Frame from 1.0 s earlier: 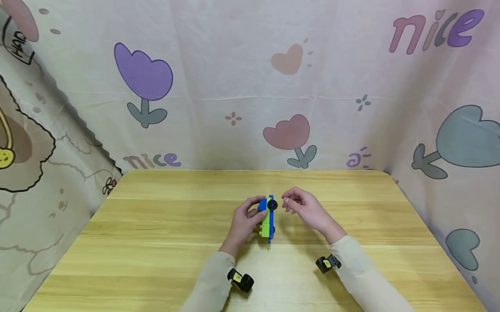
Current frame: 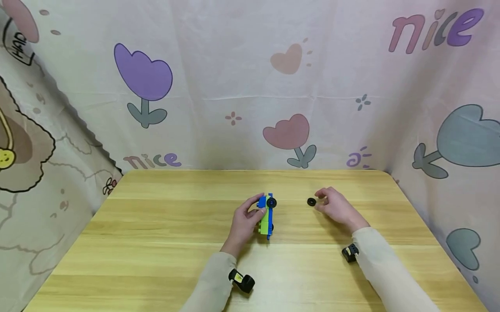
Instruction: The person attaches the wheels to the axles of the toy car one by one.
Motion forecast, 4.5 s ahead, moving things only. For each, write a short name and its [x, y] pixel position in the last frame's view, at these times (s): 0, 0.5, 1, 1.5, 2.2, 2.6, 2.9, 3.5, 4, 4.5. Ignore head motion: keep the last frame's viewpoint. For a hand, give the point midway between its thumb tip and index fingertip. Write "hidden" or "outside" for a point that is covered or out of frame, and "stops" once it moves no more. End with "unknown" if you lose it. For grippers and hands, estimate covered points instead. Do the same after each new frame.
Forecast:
black toy wheel: [311, 202] [312, 201] [312, 202] [312, 202] [308, 203] [303, 206] [300, 206] [293, 212] [287, 216] [280, 221]
right hand: [312, 202] [307, 202] [307, 204] [308, 205] [303, 206] [300, 209] [296, 210] [288, 217] [282, 220] [275, 224]

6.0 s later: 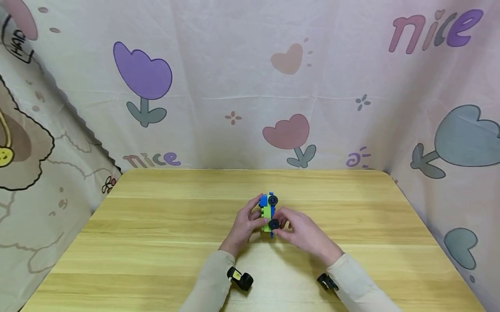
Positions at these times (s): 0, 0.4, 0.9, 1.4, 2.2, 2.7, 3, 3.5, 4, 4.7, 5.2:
blue and green toy car: [268, 214] [268, 214] [269, 212] [269, 212] [269, 213] [269, 213] [268, 213] [266, 209] [269, 208] [271, 206] [267, 200]
black toy wheel: [274, 224] [274, 223] [274, 223] [274, 223] [275, 223] [275, 224] [275, 222] [276, 215] [280, 205] [282, 199] [277, 194]
left hand: [261, 208] [262, 209] [262, 208] [263, 207] [264, 207] [261, 203] [258, 202] [252, 201] [251, 203] [251, 202] [247, 195]
right hand: [268, 228] [268, 227] [270, 225] [270, 224] [271, 225] [273, 225] [272, 224] [274, 226] [281, 215] [286, 207] [278, 206]

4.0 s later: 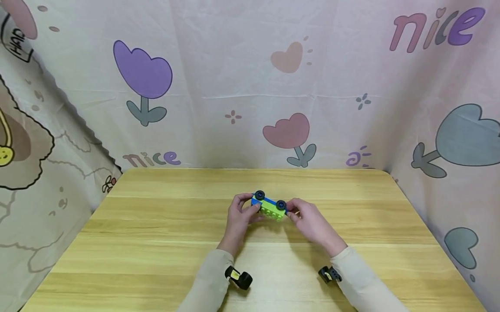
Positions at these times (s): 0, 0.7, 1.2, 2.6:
blue and green toy car: [269, 207] [271, 205] [267, 200] [269, 193]
black toy wheel: [280, 205] [282, 198] [278, 194] hidden
left hand: [251, 202] [251, 201] [247, 195] [252, 189]
right hand: [282, 215] [286, 206] [278, 205] [279, 192]

